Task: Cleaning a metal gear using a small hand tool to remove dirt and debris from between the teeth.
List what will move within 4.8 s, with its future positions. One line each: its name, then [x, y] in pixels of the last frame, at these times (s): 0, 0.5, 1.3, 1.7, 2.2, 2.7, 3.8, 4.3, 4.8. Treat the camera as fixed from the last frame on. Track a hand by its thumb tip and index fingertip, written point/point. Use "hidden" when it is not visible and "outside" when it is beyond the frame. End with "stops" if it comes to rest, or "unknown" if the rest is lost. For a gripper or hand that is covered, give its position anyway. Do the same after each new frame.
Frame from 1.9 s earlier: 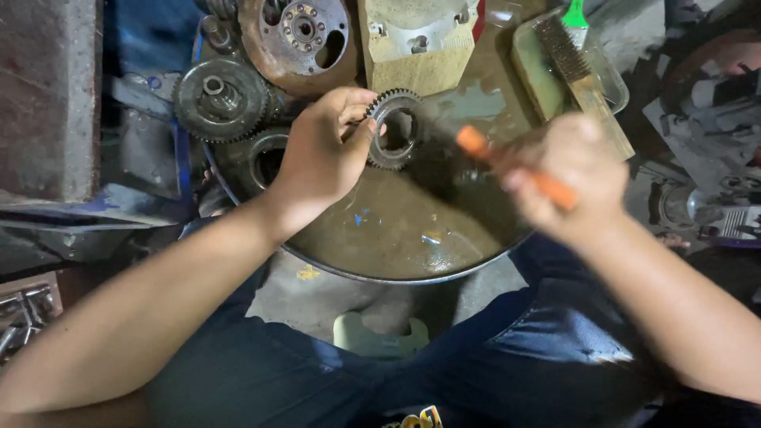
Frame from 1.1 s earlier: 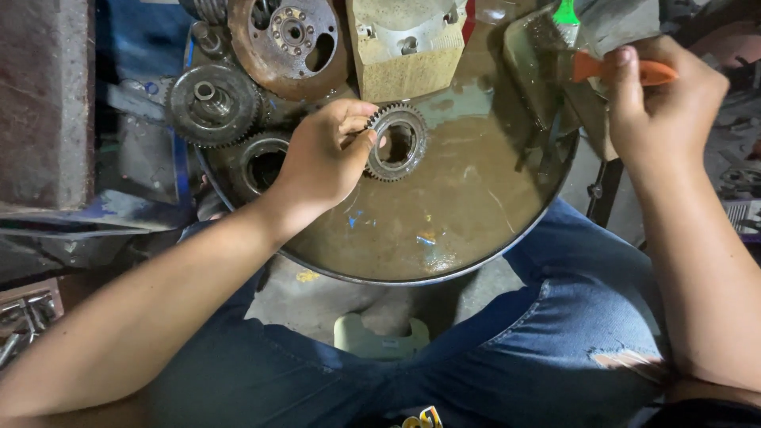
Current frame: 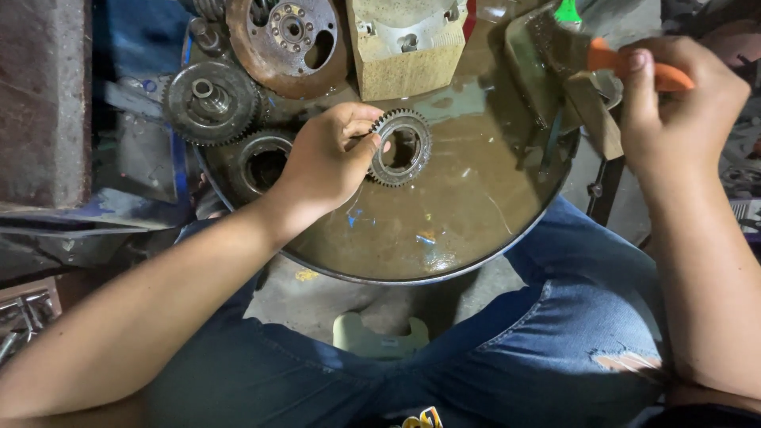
metal ring gear: [397, 147] [397, 147] [404, 146] [401, 144] [397, 135] [397, 132] [391, 119] [394, 131] [407, 135]
orange-handled paintbrush: [616, 61] [636, 49] [530, 107] [501, 124] [501, 124] [499, 125] [550, 86] [562, 93] [546, 107]
left hand: [379, 134]/[379, 114] [377, 134]/[378, 116] [384, 135]/[386, 114] [379, 134]/[383, 112] [376, 127]/[377, 105] [374, 123]/[378, 103] [367, 113]/[366, 89] [371, 125]/[376, 104] [381, 127]/[388, 102]
right hand: [640, 47]/[628, 59] [662, 41]/[647, 46] [572, 97]/[551, 101] [526, 117]/[515, 119] [524, 120]/[514, 124] [526, 126]/[513, 128] [571, 87]/[563, 87] [565, 111]/[553, 89] [574, 122]/[574, 104]

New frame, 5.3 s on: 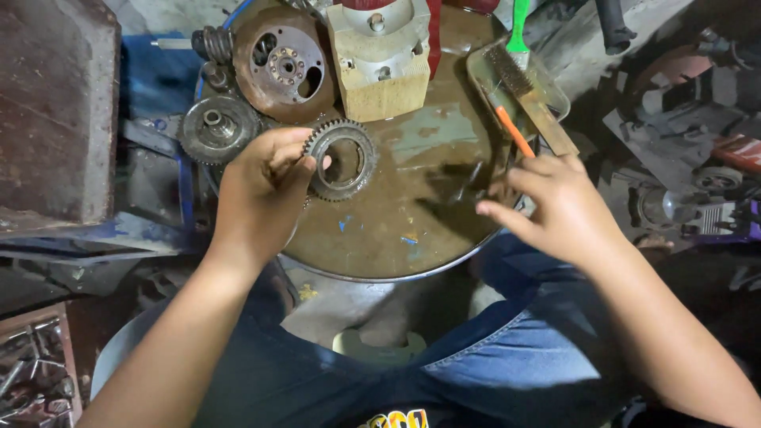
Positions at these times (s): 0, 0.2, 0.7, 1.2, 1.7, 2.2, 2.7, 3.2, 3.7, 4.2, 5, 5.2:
metal ring gear: [340, 159] [351, 153] [372, 135] [368, 134] [358, 149] [360, 155] [365, 156] [362, 153] [364, 157] [376, 158] [398, 175] [401, 177]
small black cleaning brush: [504, 157] [504, 157] [504, 157] [513, 137] [523, 115] [534, 92] [486, 91] [424, 147] [410, 164] [406, 173] [442, 158] [444, 160]
left hand: [316, 159]/[317, 130] [326, 153]/[331, 135] [345, 140]/[343, 116] [340, 139]/[342, 117] [332, 151]/[332, 131] [333, 160]/[333, 140] [338, 161]/[341, 143] [336, 156]/[334, 141] [339, 162]/[339, 138] [357, 173]/[357, 140] [372, 172]/[373, 153] [374, 176]/[377, 156]
right hand: [479, 209]/[506, 200] [553, 296]/[529, 275] [699, 203]/[584, 294] [508, 162]/[529, 149] [518, 183]/[515, 176] [516, 111]/[527, 120] [516, 116]/[507, 123] [466, 161]/[456, 151] [436, 170]/[428, 159] [422, 175]/[414, 166] [423, 171]/[430, 167] [419, 167]/[422, 169]

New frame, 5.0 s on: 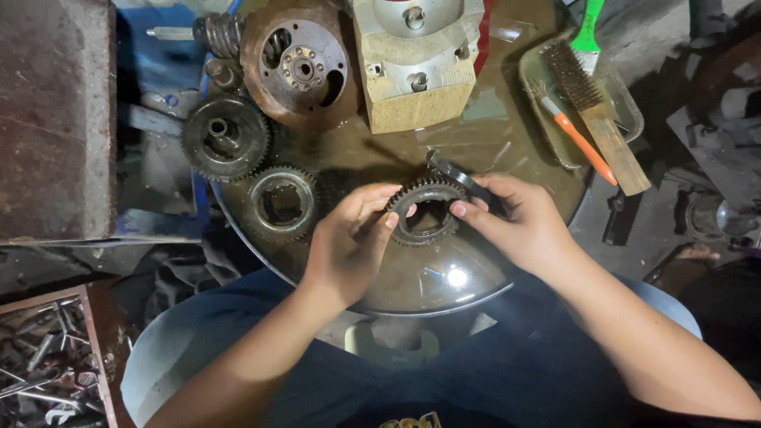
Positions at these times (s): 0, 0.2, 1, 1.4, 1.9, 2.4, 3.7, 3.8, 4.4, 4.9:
metal ring gear: [426, 212] [429, 215] [425, 254] [433, 254] [407, 232] [401, 236] [383, 217] [379, 217] [386, 221] [395, 228]
small black cleaning brush: [479, 191] [481, 197] [448, 284] [450, 259] [438, 242] [436, 227] [458, 198] [450, 204] [425, 239] [430, 226]
left hand: [396, 210]/[399, 185] [398, 215]/[402, 189] [430, 252]/[450, 229] [425, 246]/[457, 237] [382, 210]/[435, 208] [381, 205]/[429, 203] [378, 203]/[406, 186] [370, 202]/[398, 182] [373, 193]/[405, 184] [372, 191]/[417, 191]
right hand: [455, 206]/[463, 201] [451, 203]/[454, 204] [443, 274]/[436, 259] [438, 265]/[441, 248] [438, 234]/[436, 243] [441, 230]/[447, 229] [452, 211]/[469, 211] [446, 219]/[465, 216] [415, 257]/[431, 248] [429, 234]/[443, 229]

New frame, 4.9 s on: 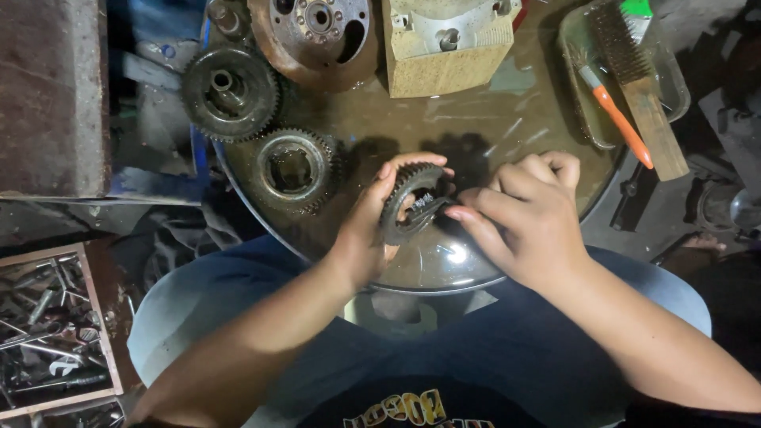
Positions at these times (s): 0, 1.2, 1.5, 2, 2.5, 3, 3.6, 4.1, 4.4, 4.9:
metal ring gear: [413, 202] [418, 204] [420, 204] [428, 208] [424, 205] stops
small black cleaning brush: [452, 202] [454, 197] [442, 219] [456, 204] [460, 188] [450, 199] [449, 198] [461, 179] [443, 207] [455, 188]
left hand: [390, 160]/[439, 162] [402, 174]/[439, 167] [412, 181]/[447, 174] [422, 190]/[451, 185] [420, 184]/[447, 177] [417, 185]/[447, 178] [419, 188]/[443, 180] [415, 183]/[440, 176] [416, 188]/[444, 181] [418, 189]/[441, 180]
right hand: [451, 210]/[465, 206] [451, 205]/[465, 204] [437, 228]/[447, 220] [446, 224]/[466, 207] [455, 199]/[475, 188] [441, 215]/[462, 207] [441, 216]/[457, 207] [460, 187]/[472, 183] [436, 225]/[454, 214] [449, 205]/[470, 195]

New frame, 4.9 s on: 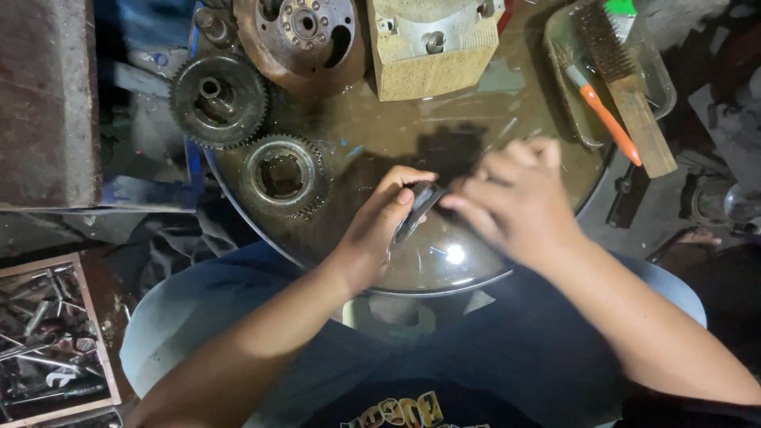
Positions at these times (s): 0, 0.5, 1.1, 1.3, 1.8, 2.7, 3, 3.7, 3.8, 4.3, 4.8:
metal ring gear: [413, 209] [410, 207] [411, 198] [413, 199] [391, 197] [381, 191] [381, 192] [381, 190] [384, 196] [391, 208] [389, 206]
small black cleaning brush: [446, 191] [454, 181] [453, 181] [452, 183] [451, 179] [431, 197] [415, 220] [462, 169] [473, 164] [456, 198] [474, 167]
left hand: [408, 193]/[432, 183] [408, 188]/[436, 181] [409, 182]/[426, 167] [412, 179]/[428, 169] [381, 165]/[412, 149] [354, 158]/[389, 142] [356, 161]/[391, 145] [368, 163]/[393, 142] [369, 170]/[401, 146] [369, 176]/[425, 162] [363, 173]/[418, 161]
right hand: [440, 209]/[460, 197] [451, 188]/[462, 185] [451, 191]/[466, 193] [451, 193]/[467, 194] [449, 190]/[461, 185] [433, 211]/[441, 205] [415, 231]/[423, 225] [463, 179]/[465, 178] [477, 168]/[468, 170] [461, 200]/[434, 200] [480, 168]/[461, 164]

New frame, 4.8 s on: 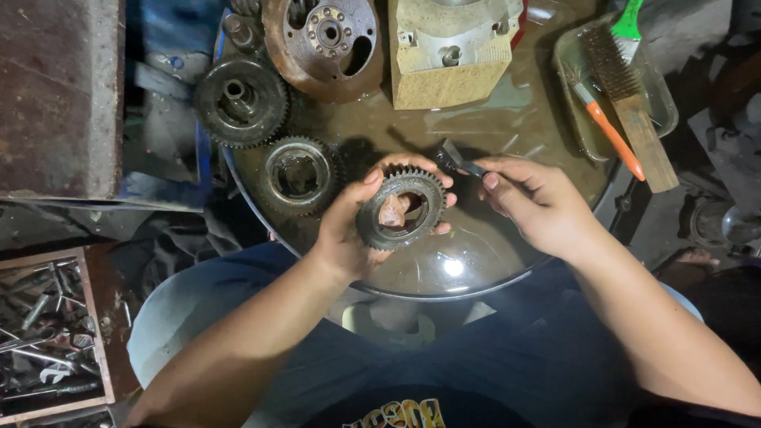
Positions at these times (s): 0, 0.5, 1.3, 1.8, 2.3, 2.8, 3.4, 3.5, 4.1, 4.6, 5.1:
metal ring gear: [402, 208] [407, 212] [397, 203] [384, 194] [371, 182] [373, 181] [368, 178] [369, 178] [360, 172] [382, 182] [380, 180]
small black cleaning brush: [484, 175] [465, 193] [489, 174] [438, 237] [468, 217] [445, 241] [455, 227] [455, 232] [473, 209] [440, 221] [443, 201]
left hand: [379, 175]/[432, 165] [386, 173]/[442, 167] [367, 169]/[423, 158] [347, 162]/[403, 145] [333, 159]/[383, 136] [338, 163]/[385, 138] [332, 155]/[380, 133] [332, 156]/[382, 133] [317, 142]/[372, 125] [356, 152]/[395, 137] [348, 147]/[388, 135]
right hand: [489, 176]/[471, 171] [460, 195]/[443, 193] [490, 180]/[476, 171] [440, 238]/[419, 229] [467, 213]/[440, 214] [445, 237]/[419, 228] [462, 231]/[434, 219] [456, 236]/[431, 226] [478, 211]/[451, 198] [443, 233]/[436, 215] [443, 213]/[441, 195]

